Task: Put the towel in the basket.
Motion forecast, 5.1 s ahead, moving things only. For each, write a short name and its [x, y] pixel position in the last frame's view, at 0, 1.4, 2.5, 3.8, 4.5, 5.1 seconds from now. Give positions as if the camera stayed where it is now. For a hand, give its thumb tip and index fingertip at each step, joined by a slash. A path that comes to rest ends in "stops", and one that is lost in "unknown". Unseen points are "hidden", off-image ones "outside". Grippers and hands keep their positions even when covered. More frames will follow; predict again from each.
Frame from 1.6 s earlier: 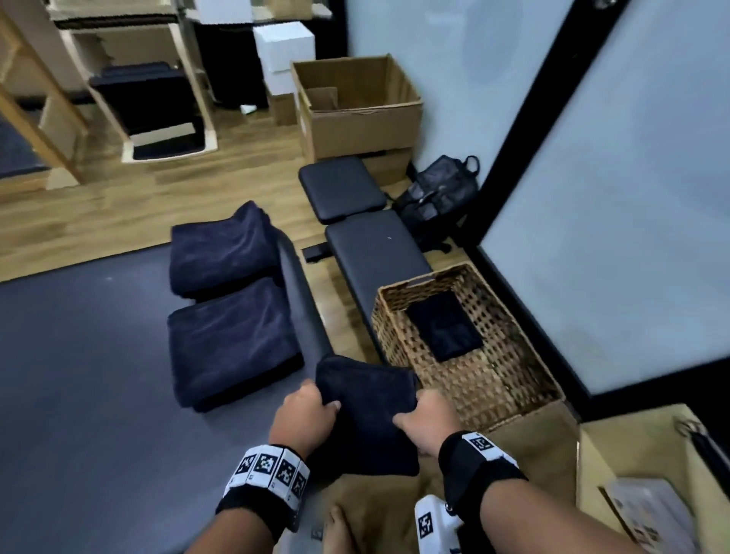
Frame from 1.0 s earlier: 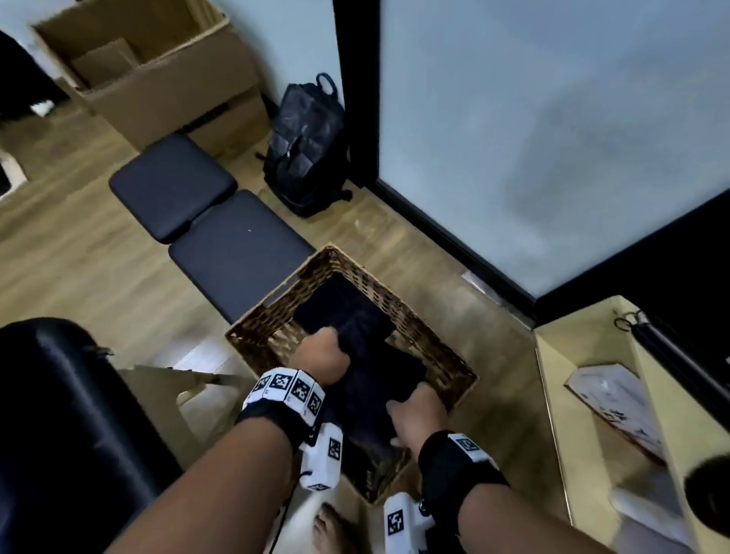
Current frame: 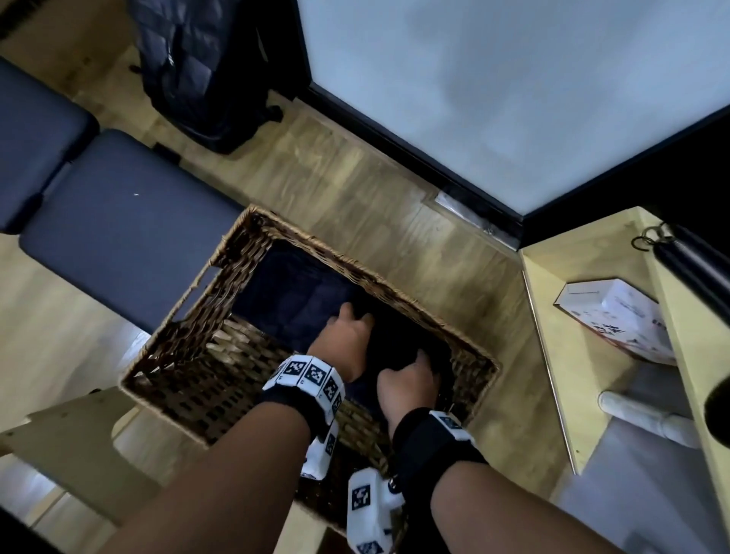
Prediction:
folded dark navy towel: outside outside outside [302, 304] [308, 294] [291, 301]
left hand: [362, 349]/[366, 326] outside outside [247, 291]/[255, 273] [281, 320]/[282, 259] [270, 312]/[262, 310]
right hand: [394, 376]/[416, 351] outside outside [327, 324]/[338, 327] [319, 336]/[328, 288] [312, 347]/[320, 321]

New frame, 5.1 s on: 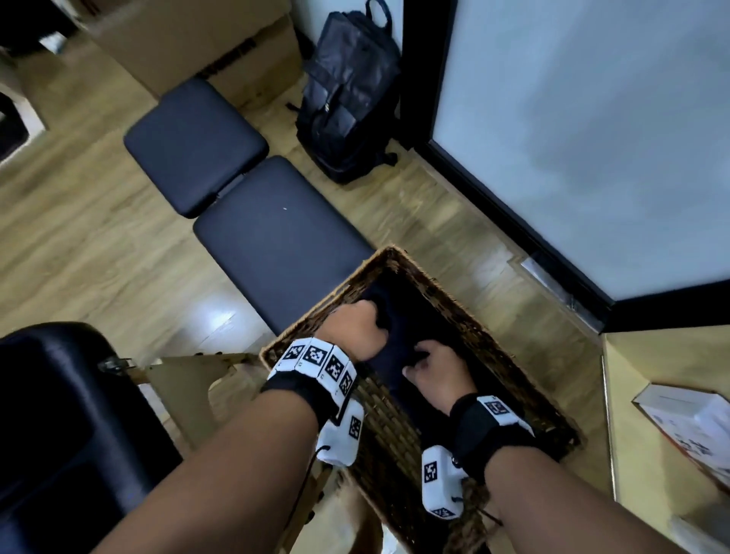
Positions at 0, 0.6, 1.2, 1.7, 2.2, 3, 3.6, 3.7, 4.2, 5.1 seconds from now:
folded dark navy towel: outside outside outside outside [265, 472] [469, 403] [472, 399] [472, 398] [464, 398] [474, 382]
left hand: [383, 331]/[373, 328] outside outside outside [191, 493]/[178, 491] [441, 380]/[435, 366] [438, 382]/[453, 342] [440, 377]/[455, 345] [440, 391]/[452, 361] [142, 533]/[139, 531]
right hand: [403, 370]/[411, 349] [184, 514]/[182, 503] outside outside [278, 488]/[297, 459] [507, 436]/[516, 425] [493, 433]/[505, 437] [490, 435]/[508, 435] [462, 406]/[493, 390] [197, 506]/[195, 506]

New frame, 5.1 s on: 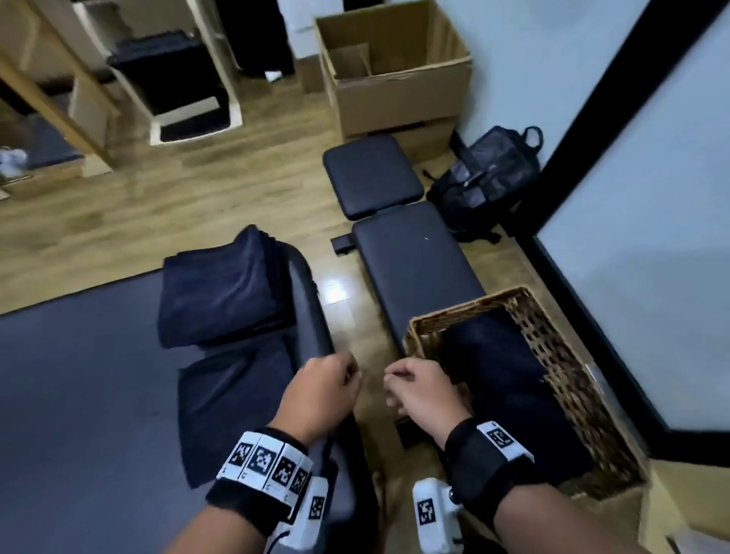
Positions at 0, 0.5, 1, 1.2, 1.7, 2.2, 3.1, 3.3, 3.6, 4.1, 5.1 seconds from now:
folded dark navy towel: [232, 406] [229, 406] [270, 413] [324, 405] [486, 357] [521, 351] [489, 338] stops
folded dark navy towel: [222, 291] [222, 291] [222, 291] [222, 291] [222, 291] [222, 291] [222, 291] [222, 291] [222, 291] [229, 287] [400, 345]
left hand: [365, 375]/[355, 377] [214, 423]/[201, 389] [245, 407]/[219, 407] [295, 397]/[280, 405] [467, 334]/[451, 325] [502, 326]/[500, 321] [488, 345]/[480, 340] [445, 327]/[438, 330] [332, 307]/[328, 314] [189, 303]/[162, 306] [386, 326]/[379, 313]
right hand: [388, 380]/[386, 380] [263, 391]/[290, 376] [312, 405]/[312, 390] [359, 401]/[356, 393] [499, 384]/[502, 386] [507, 375]/[517, 383] [494, 361]/[497, 361] [465, 344]/[471, 363] [375, 322]/[372, 323] [239, 286]/[257, 281] [420, 350]/[427, 349]

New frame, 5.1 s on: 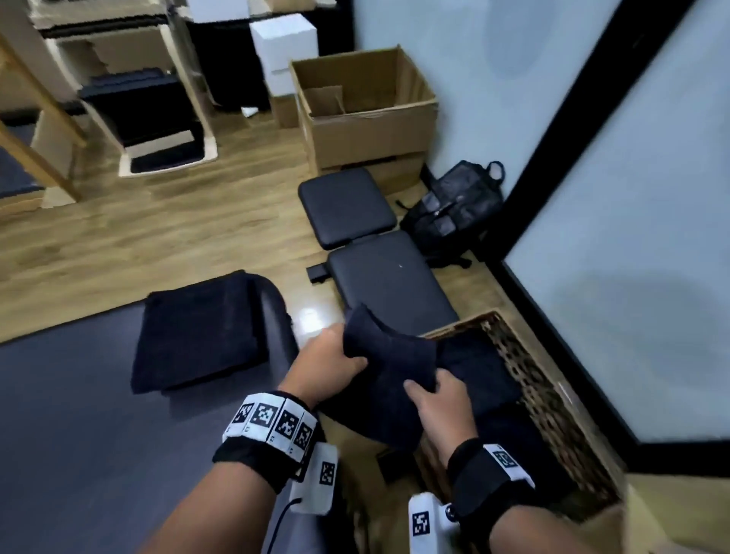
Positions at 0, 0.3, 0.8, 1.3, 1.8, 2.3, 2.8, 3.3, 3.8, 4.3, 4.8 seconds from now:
folded dark navy towel: [382, 377] [497, 420] [536, 456] [557, 456] [547, 448] [542, 448] hidden hidden hidden hidden hidden
folded dark navy towel: [196, 331] [196, 331] [196, 331] [196, 331] [196, 331] [196, 331] [224, 325] [227, 338] [236, 357] [331, 341] [468, 380]
left hand: [367, 359]/[360, 346] [468, 388]/[468, 384] [519, 428]/[518, 423] [525, 438]/[543, 424] [518, 433]/[513, 421] [415, 382]/[408, 390] [173, 354]/[167, 344] [156, 371]/[143, 374] [186, 371]/[154, 377] [282, 339]/[281, 342] [471, 349]/[460, 334]
right hand: [402, 382]/[409, 380] [510, 439]/[519, 441] [536, 490]/[553, 489] [545, 485]/[573, 474] [527, 460]/[532, 461] [452, 424]/[451, 440] [266, 338]/[263, 334] [230, 336]/[240, 333] [230, 361]/[222, 348] [336, 341]/[322, 316] [506, 396]/[509, 377]

